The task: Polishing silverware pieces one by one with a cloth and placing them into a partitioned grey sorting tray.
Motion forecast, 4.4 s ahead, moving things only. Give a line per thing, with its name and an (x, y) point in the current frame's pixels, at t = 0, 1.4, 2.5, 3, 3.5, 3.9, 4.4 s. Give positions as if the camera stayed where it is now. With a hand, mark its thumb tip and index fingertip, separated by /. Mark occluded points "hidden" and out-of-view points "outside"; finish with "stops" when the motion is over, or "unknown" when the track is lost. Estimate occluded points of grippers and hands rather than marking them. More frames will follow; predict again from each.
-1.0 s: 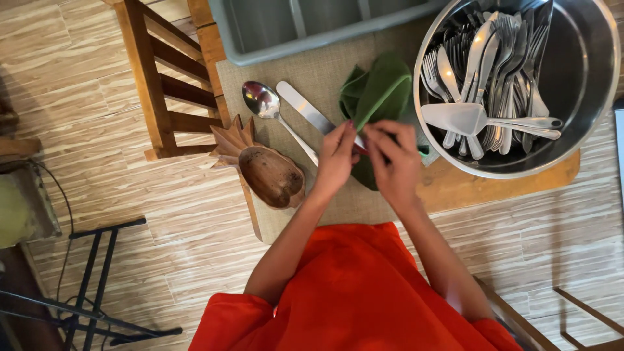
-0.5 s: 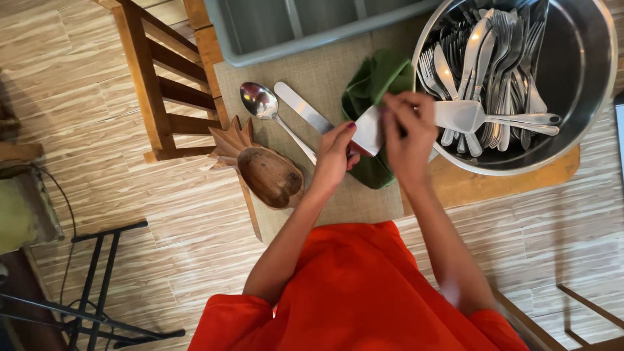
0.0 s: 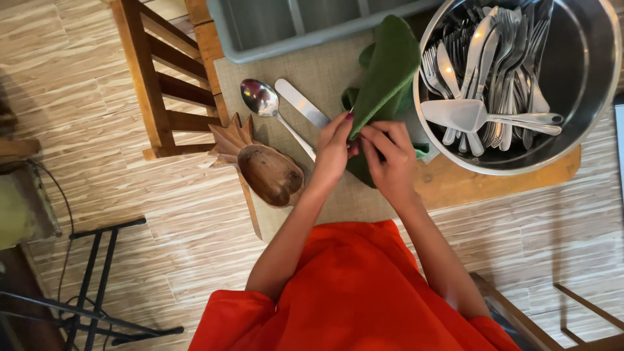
green cloth: (382, 93) (401, 108) (376, 131) (368, 142) (361, 137) (375, 112) (375, 112)
steel cake server: hidden (361, 120) (356, 96) (357, 95) (347, 88) (388, 82) (449, 45)
left hand: (348, 118)/(362, 121) (346, 136)/(350, 136) (355, 126)/(349, 110) (357, 125)/(351, 112) (345, 120)/(339, 105) (367, 129)/(373, 103) (431, 91)/(427, 82)
right hand: (365, 139)/(363, 127) (444, 108)/(444, 108) (363, 151)/(371, 154) (366, 138)/(364, 130) (379, 124)/(380, 112) (369, 123)/(368, 113) (444, 64)/(435, 71)

